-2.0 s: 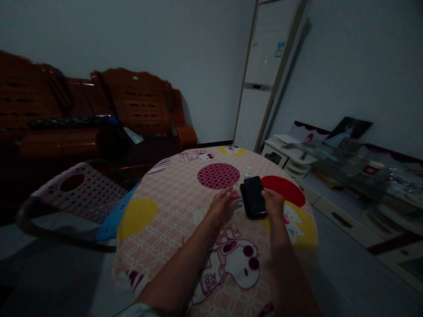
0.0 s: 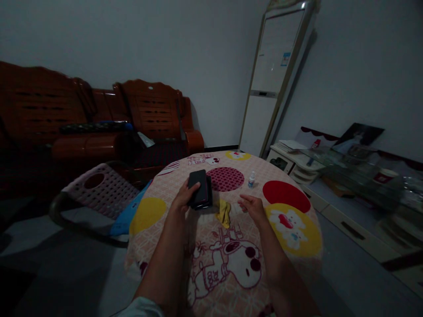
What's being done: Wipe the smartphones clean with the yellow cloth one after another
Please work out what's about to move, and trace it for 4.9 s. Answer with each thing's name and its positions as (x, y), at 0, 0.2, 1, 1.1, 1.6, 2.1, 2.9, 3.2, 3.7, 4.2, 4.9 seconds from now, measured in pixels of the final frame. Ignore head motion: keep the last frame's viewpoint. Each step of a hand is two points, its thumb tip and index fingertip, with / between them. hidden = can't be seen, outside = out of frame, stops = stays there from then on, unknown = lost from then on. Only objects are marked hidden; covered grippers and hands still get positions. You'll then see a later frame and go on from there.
black smartphone: (198, 188) (174, 193) (204, 199) (204, 200) (211, 200) (223, 195) (229, 201) (226, 200) (227, 200) (226, 200) (228, 204)
stack of black smartphones: (202, 194) (176, 198) (179, 201) (179, 200) (185, 200) stops
yellow cloth: (224, 213) (224, 213) (221, 208) (221, 207) (223, 205) (242, 195) (233, 200) (241, 198) (238, 200) (240, 201) (233, 199)
left hand: (201, 184)/(198, 178) (180, 188)/(172, 181) (202, 200)/(194, 194) (206, 201)/(197, 195) (215, 204)/(206, 194) (222, 194)/(223, 191) (223, 191)/(234, 194) (221, 191)/(233, 194) (227, 194)/(229, 190) (227, 194)/(229, 191) (225, 193)/(235, 196)
right hand: (241, 200)/(240, 195) (235, 204)/(232, 201) (220, 216)/(221, 207) (224, 214)/(223, 211) (230, 209)/(228, 207) (245, 198)/(244, 198) (234, 202)/(233, 199) (243, 199)/(242, 193) (238, 199)/(240, 189) (238, 200)/(238, 195) (233, 204)/(231, 197)

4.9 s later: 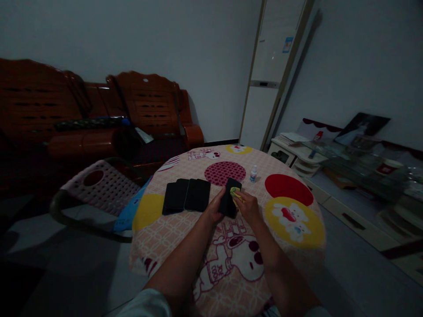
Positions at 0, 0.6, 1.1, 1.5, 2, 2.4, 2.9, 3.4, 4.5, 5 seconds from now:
black smartphone: (230, 198) (231, 200) (234, 204) (233, 204) (234, 205) (236, 209) (233, 201) (230, 200) (229, 194) (227, 193)
yellow cloth: (235, 194) (240, 196) (240, 197) (237, 198) (238, 197) (245, 194) (247, 196) (234, 198) (222, 205) (220, 205)
left hand: (226, 188)/(237, 190) (228, 189)/(238, 193) (229, 189)/(243, 193) (228, 188)/(241, 191) (229, 189)/(243, 195) (233, 192)/(247, 201) (225, 187)/(241, 191) (223, 186)/(237, 189) (215, 184)/(233, 188) (213, 184)/(230, 186)
right hand: (235, 198)/(233, 191) (241, 194)/(237, 190) (241, 195)/(237, 192) (238, 197)/(234, 193) (239, 196)/(236, 193) (246, 192)/(244, 189) (248, 192)/(246, 192) (236, 198)/(232, 197) (223, 207)/(219, 205) (222, 208)/(217, 205)

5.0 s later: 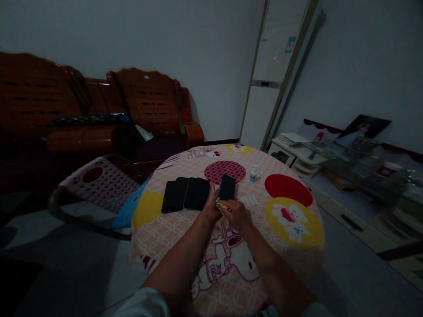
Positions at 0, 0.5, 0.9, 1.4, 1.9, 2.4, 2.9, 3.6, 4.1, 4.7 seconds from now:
black smartphone: (227, 192) (220, 189) (222, 191) (229, 198) (223, 194) (225, 196) (231, 201) (224, 191) (223, 189) (228, 194)
yellow cloth: (220, 204) (225, 202) (229, 200) (239, 196) (227, 201) (231, 200) (236, 198) (227, 203) stops
left hand: (213, 183)/(230, 185) (211, 182)/(227, 183) (214, 183)/(229, 187) (222, 185)/(236, 192) (214, 184)/(229, 188) (215, 183)/(229, 188) (221, 185)/(237, 191) (209, 182)/(229, 183) (206, 181)/(225, 182) (214, 182)/(233, 187)

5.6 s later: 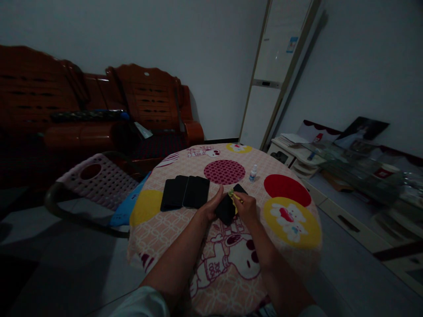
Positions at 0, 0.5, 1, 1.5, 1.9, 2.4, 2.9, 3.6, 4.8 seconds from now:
black smartphone: (230, 204) (230, 204) (226, 196) (222, 194) (228, 199) (228, 202) (226, 199) (223, 196) (221, 189)
yellow cloth: (233, 199) (245, 195) (237, 197) (232, 200) (238, 195) (243, 194) (239, 194) (232, 199) (231, 197)
left hand: (224, 185)/(239, 196) (224, 186)/(241, 196) (222, 186)/(232, 191) (224, 188)/(225, 187) (229, 193)/(233, 188) (230, 196)/(234, 190) (229, 195)/(232, 190) (225, 191)/(227, 189) (220, 188)/(221, 186)
right hand: (234, 196)/(231, 193) (245, 191)/(242, 189) (238, 194)/(235, 193) (232, 197)/(229, 193) (240, 192)/(237, 189) (244, 190)/(242, 187) (241, 192)/(239, 188) (232, 196)/(230, 193) (233, 197)/(229, 191)

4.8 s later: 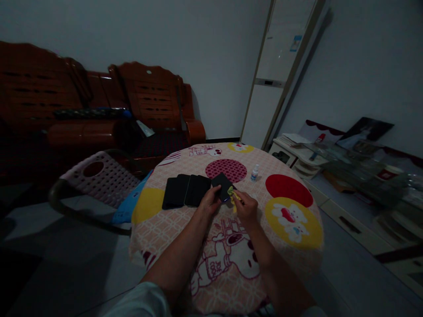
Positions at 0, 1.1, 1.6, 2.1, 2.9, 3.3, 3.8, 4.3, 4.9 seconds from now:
black smartphone: (223, 188) (225, 189) (223, 188) (222, 187) (227, 185) (229, 187) (232, 188) (231, 191) (230, 191)
yellow cloth: (233, 196) (242, 194) (236, 195) (234, 196) (244, 195) (250, 194) (252, 194) (246, 194) (240, 195)
left hand: (222, 187)/(223, 185) (224, 189)/(224, 183) (223, 188)/(224, 183) (223, 187)/(224, 183) (213, 178)/(227, 179) (209, 177)/(225, 177) (217, 180)/(228, 181) (221, 181)/(231, 183) (228, 192)/(228, 180)
right hand: (235, 197)/(231, 191) (243, 191)/(241, 187) (238, 193)/(237, 189) (236, 194)/(235, 190) (246, 191)/(243, 189) (251, 189)/(249, 188) (254, 189)/(252, 190) (248, 190)/(247, 187) (241, 192)/(239, 189)

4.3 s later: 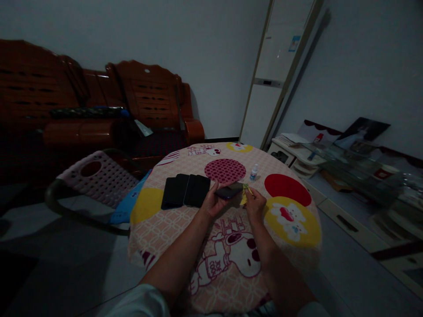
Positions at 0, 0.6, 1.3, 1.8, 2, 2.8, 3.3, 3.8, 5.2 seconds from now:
yellow cloth: (245, 194) (239, 195) (251, 192) (240, 194) (233, 197) (236, 196) (247, 193) (233, 198) (230, 198)
left hand: (220, 181)/(230, 183) (227, 191)/(227, 180) (231, 196)/(235, 186) (229, 193)/(231, 185) (227, 192)/(230, 184) (228, 192)/(231, 185) (231, 195)/(235, 188) (224, 190)/(225, 187) (225, 190)/(226, 188)
right hand: (247, 189)/(246, 187) (240, 192)/(238, 189) (253, 188)/(251, 185) (242, 191)/(240, 187) (234, 194)/(233, 190) (237, 193)/(235, 189) (249, 188)/(248, 185) (234, 195)/(232, 191) (232, 197)/(228, 191)

